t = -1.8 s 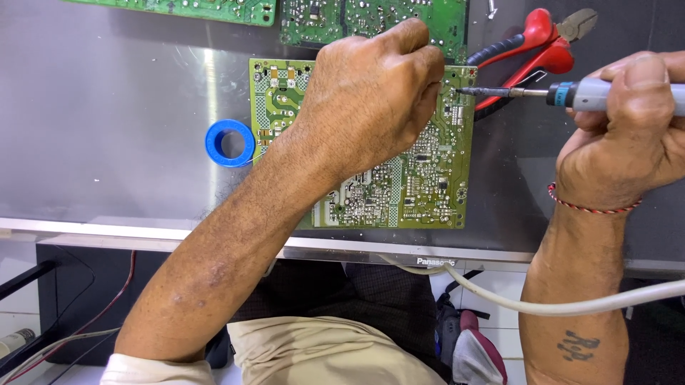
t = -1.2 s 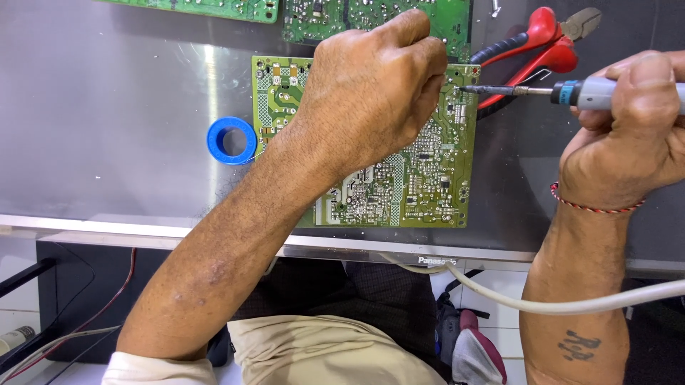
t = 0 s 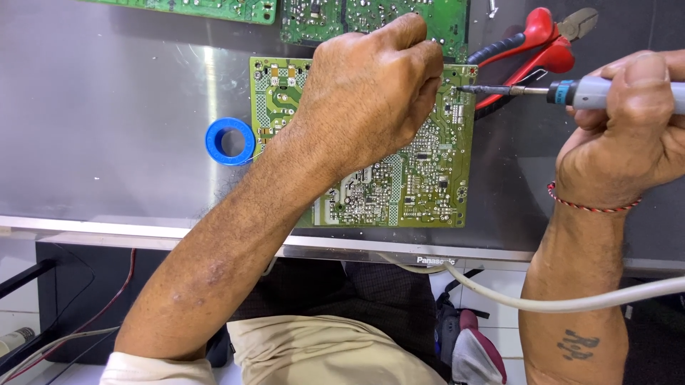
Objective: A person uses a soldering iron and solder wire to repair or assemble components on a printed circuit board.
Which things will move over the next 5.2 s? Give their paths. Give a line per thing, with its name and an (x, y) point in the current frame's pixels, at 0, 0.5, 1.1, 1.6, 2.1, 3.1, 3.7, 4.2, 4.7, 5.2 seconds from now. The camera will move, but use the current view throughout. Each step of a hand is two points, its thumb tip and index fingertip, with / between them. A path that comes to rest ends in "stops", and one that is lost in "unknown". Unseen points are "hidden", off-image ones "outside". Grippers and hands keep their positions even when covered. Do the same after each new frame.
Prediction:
left hand: (436, 72)/(424, 74) (437, 70)/(426, 72) (436, 71)/(426, 72) (436, 71)/(424, 75) (436, 71)/(424, 76) (432, 81)/(424, 89) (433, 81)/(430, 86) (434, 82)/(431, 84) (437, 82)/(430, 84) (428, 69)/(428, 79)

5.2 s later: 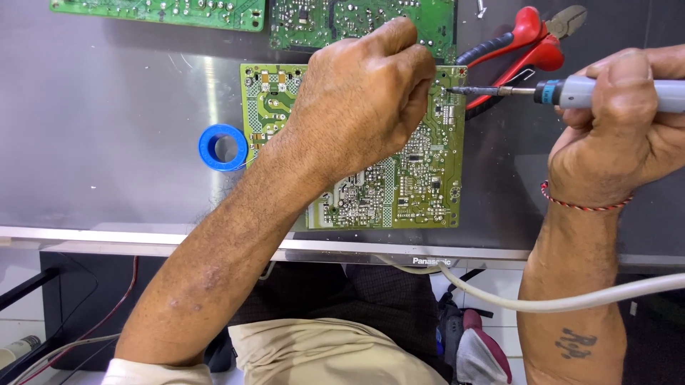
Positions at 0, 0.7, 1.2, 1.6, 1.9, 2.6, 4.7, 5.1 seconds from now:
grey soldering iron: (569, 92) (603, 80) (626, 73) (635, 202) (600, 280) (536, 227) hidden hidden
thin solder wire: (439, 87) (285, 28) (187, 172) (204, 200) (246, 202) (194, 197) (75, 271) (173, 274)
left hand: (416, 72)/(417, 81) (257, 49)/(262, 56) (45, 197)/(55, 186) (135, 215)/(129, 213) (293, 242)/(294, 233) (250, 235)/(243, 227) outside/(1, 311) (161, 301)/(160, 295)
right hand: (621, 67)/(595, 89) (674, 57)/(637, 70) outside/(652, 65) outside/(658, 188) (592, 326)/(618, 271) (505, 251)/(528, 219) unknown

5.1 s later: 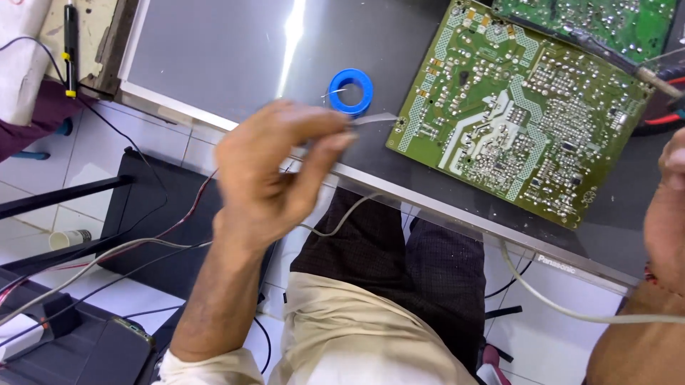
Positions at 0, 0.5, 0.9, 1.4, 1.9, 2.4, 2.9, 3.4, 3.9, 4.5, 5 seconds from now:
grey soldering iron: hidden (633, 82) (631, 84) (628, 85) (627, 98) (615, 98) (605, 93) (626, 93) (671, 43) (665, 96) (661, 139)
thin solder wire: (369, 119) (399, 90) (424, 81) (436, 48) (434, 68) (433, 63) (430, 52) (428, 44) (428, 46) (435, 58) (451, 105)
left hand: (346, 138)/(346, 133) (383, 94)/(388, 82) (417, 82)/(411, 77) (421, 44)/(420, 45) (424, 63)/(416, 68) (420, 55)/(414, 64) (414, 47)/(410, 55) (405, 35)/(405, 45) (408, 36)/(407, 50) (420, 51)/(413, 60) (437, 99)/(433, 100)

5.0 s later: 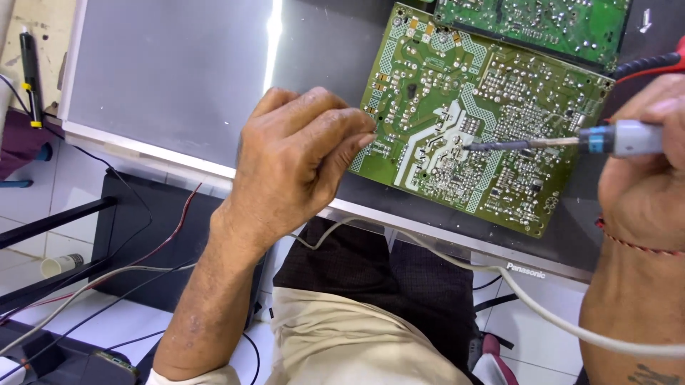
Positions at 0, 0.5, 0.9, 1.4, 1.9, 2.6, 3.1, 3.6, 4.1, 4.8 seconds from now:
grey soldering iron: (616, 139) (593, 134) (576, 144) (566, 149) (565, 148) (564, 150) (566, 148) stops
thin solder wire: (385, 134) (380, 99) (414, 139) (419, 141) stops
left hand: (369, 130)/(368, 129) (360, 97)/(360, 104) (400, 135)/(394, 129) (405, 134)/(398, 128) stops
right hand: (678, 110)/(651, 122) (642, 109)/(633, 121) (617, 126)/(610, 138) (613, 132)/(611, 141) (612, 133)/(608, 138) (610, 131)/(603, 130) (616, 124)/(606, 126) (616, 127)/(603, 129) (612, 129)/(602, 131) (619, 139)/(610, 145)

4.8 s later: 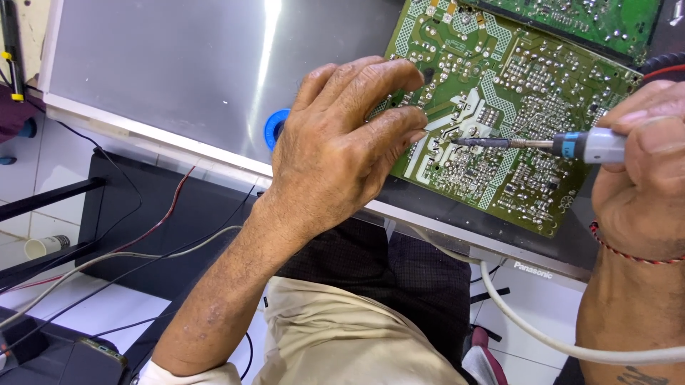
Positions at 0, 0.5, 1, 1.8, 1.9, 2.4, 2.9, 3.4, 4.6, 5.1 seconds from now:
thin solder wire: (438, 136) (439, 137) (439, 137) (431, 132) (431, 131) (430, 133) (428, 135) stops
left hand: (421, 123)/(418, 119) (424, 123)/(418, 119) (423, 124)/(420, 120) (411, 122)/(413, 118) (413, 121)/(413, 119) (413, 121)/(412, 122) (411, 122)/(408, 124) stops

